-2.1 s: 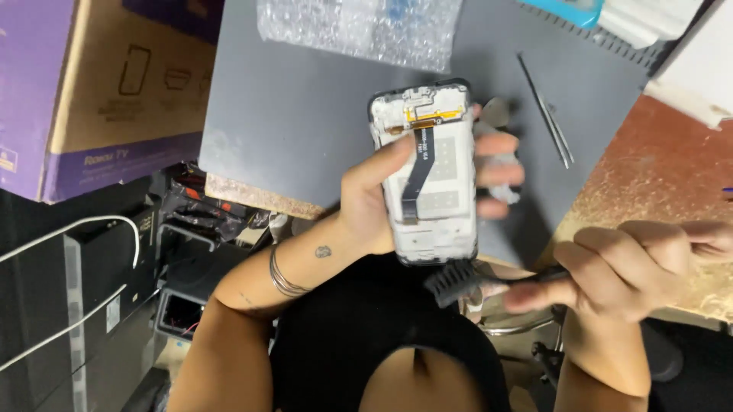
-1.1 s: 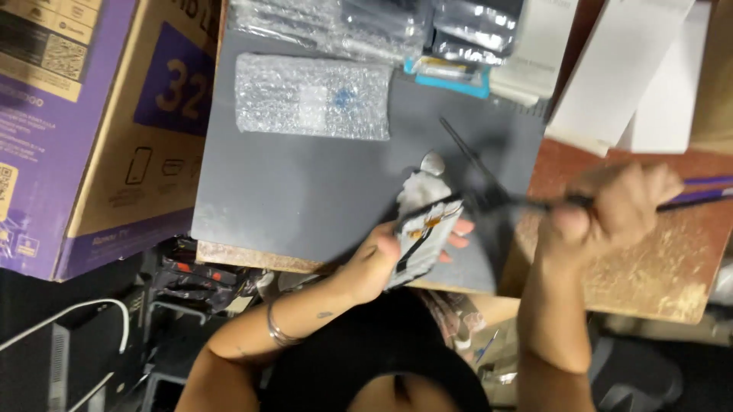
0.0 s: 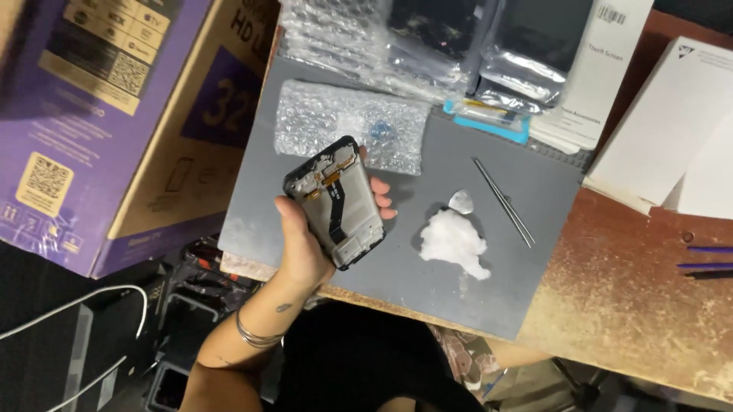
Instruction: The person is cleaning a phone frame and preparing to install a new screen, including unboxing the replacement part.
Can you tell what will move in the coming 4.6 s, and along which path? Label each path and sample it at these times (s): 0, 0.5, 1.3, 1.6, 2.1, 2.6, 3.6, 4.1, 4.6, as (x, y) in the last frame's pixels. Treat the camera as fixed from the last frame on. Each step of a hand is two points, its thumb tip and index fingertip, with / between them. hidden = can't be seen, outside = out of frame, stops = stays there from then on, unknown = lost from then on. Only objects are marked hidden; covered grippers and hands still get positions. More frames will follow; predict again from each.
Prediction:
black phone screen with frame: (334, 203) (334, 209) (352, 214) (365, 215) (297, 216) (261, 229) hidden (501, 63) (450, 42)
black cleaning brush: hidden hidden hidden hidden (585, 272) (533, 237) stops
bubble wrap sleeve: (353, 126) (353, 126) (353, 126) (353, 126) (353, 126) (353, 126) (627, 166) (627, 127) (485, 114)
left hand: (266, 202)/(368, 158) (254, 187)/(380, 167) (280, 186)/(395, 168) (293, 181)/(406, 173) (227, 214)/(330, 160) (177, 246)/(293, 170) unknown

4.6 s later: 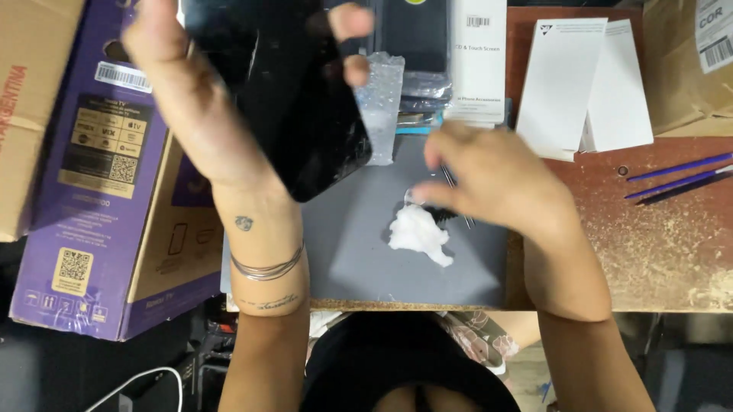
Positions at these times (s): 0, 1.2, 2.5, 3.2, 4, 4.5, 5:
black phone screen with frame: (286, 92) (446, 132) (599, 219) (517, 180) (344, 115) (428, 190) (555, 239)
white cotton wad: (419, 233) (452, 194) (549, 238) (594, 102) (504, 141) stops
small gray prying pick: (412, 197) hidden hidden hidden (414, 199) (486, 184) (659, 228)
left hand: (168, 3)/(181, 2) (389, 81)/(524, 59) (564, 325)/(636, 141) (460, 288)/(536, 113) (398, 170)/(400, 85) (440, 233)/(471, 158) (546, 271)/(600, 206)
right hand: (415, 194)/(437, 168) (436, 239)/(439, 200) (536, 240)/(526, 244) (591, 115)/(579, 94) (413, 204)/(423, 184) (487, 173)/(492, 166) (707, 247)/(707, 237)

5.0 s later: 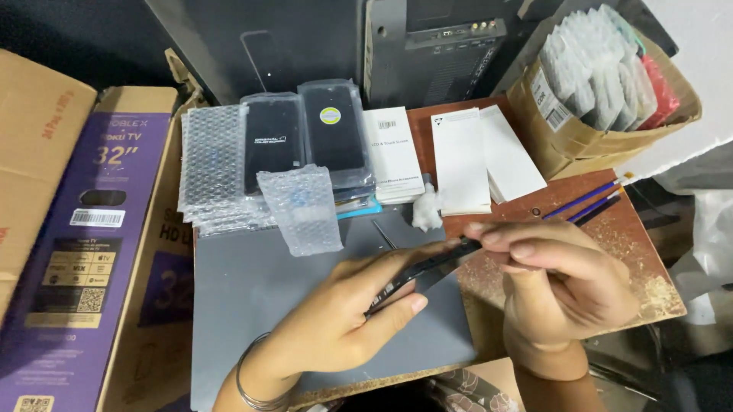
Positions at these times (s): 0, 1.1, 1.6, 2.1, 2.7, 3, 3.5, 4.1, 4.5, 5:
black phone screen with frame: (424, 275) (425, 265) (425, 262) (428, 259) (432, 260) (433, 258) (435, 251) (433, 249) (380, 261) (325, 234)
small gray prying pick: (495, 252) (488, 242) (481, 238) hidden hidden hidden hidden hidden (431, 192) hidden
left hand: (422, 299)/(447, 245) (425, 290)/(447, 238) (423, 287)/(445, 233) (429, 283)/(451, 227) (435, 281)/(452, 227) (434, 280)/(450, 226) (432, 274)/(446, 224) (430, 273)/(444, 217) (359, 273)/(385, 221) (328, 254)/(335, 196)
right hand: (513, 258)/(517, 251) (509, 245)/(505, 238) (487, 239)/(494, 238) (492, 242)/(490, 239) (485, 245)/(483, 242) (481, 245)/(479, 246) (483, 239)/(479, 241) (471, 243)/(469, 245) (438, 184)/(440, 191) (401, 226)/(404, 228)

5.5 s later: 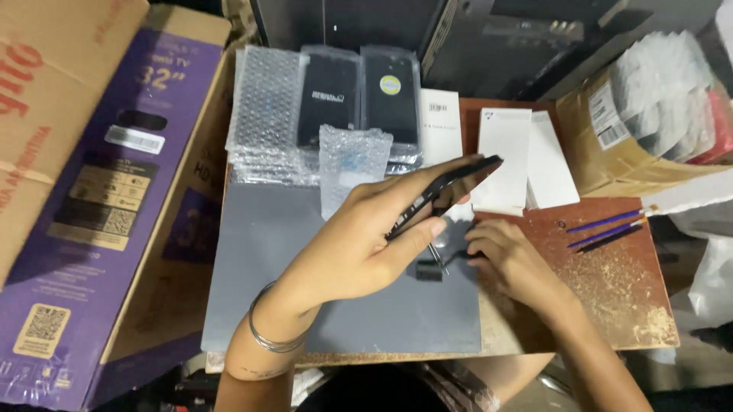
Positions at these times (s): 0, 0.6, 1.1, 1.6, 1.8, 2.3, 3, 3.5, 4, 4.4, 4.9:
black phone screen with frame: (444, 195) (474, 227) (471, 228) (274, 175) (149, 180) (322, 151) (331, 152) (390, 157) (406, 174) (431, 201) (421, 226)
black cleaning brush: (467, 263) (615, 179) (607, 211) (452, 222) (477, 226) stops
bubble wrap sleeve: (353, 167) (353, 167) (353, 167) (353, 167) (353, 167) (379, 254) (408, 238) (415, 245) (408, 241) (423, 235) (425, 234)
left hand: (445, 220)/(471, 155) (472, 249)/(500, 200) (477, 241)/(511, 183) (315, 193)/(297, 154) (209, 193)/(126, 121) (337, 186)/(312, 149) (350, 171)/(330, 134) (379, 169)/(368, 81) (400, 193)/(394, 123) (401, 224)/(430, 180) (423, 234)/(421, 211)
right hand: (467, 265)/(469, 252) (596, 178)/(592, 198) (614, 202)/(607, 219) (455, 223)/(448, 212) (401, 199)/(411, 168) (387, 241)/(389, 222) (426, 215)/(427, 198) (417, 229)/(419, 199) (412, 223)/(414, 191) (392, 264)/(394, 204) (400, 246)/(391, 233)

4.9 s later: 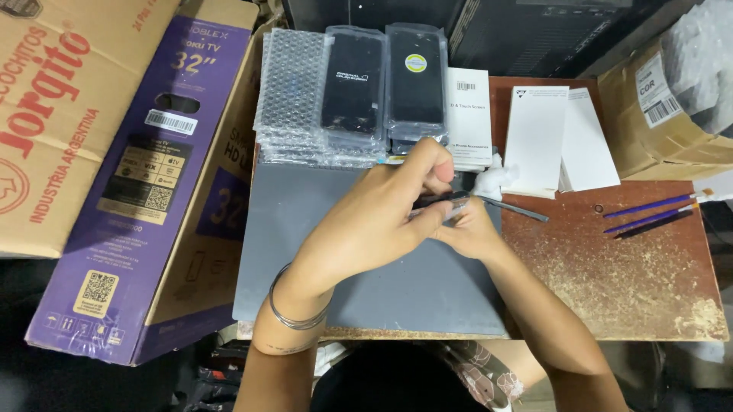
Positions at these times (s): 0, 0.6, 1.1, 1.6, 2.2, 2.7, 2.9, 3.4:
black phone screen with frame: (441, 204) (436, 211) (439, 183) (464, 168) (460, 133) (462, 120) (454, 118) (515, 144)
bubble wrap sleeve: (444, 211) (436, 214) (446, 180) (468, 169) (460, 135) (461, 122) (449, 119) (493, 144)
slim white cardboard box: (535, 140) (535, 140) (535, 140) (551, 126) outside (721, 77) (699, 82) (688, 146)
left hand: (442, 208)/(440, 185) (437, 235)/(444, 181) (396, 180)/(396, 157) (423, 167)/(389, 174) (393, 139)/(388, 129) (406, 118)/(403, 102) (394, 116)/(390, 96) (482, 167)/(450, 86)
right hand: (420, 225)/(411, 213) (427, 238)/(420, 208) (537, 143)/(585, 135) (559, 145)/(586, 174) (633, 117)/(660, 104) (595, 127)/(599, 121) (567, 136)/(575, 131) (519, 170)/(554, 117)

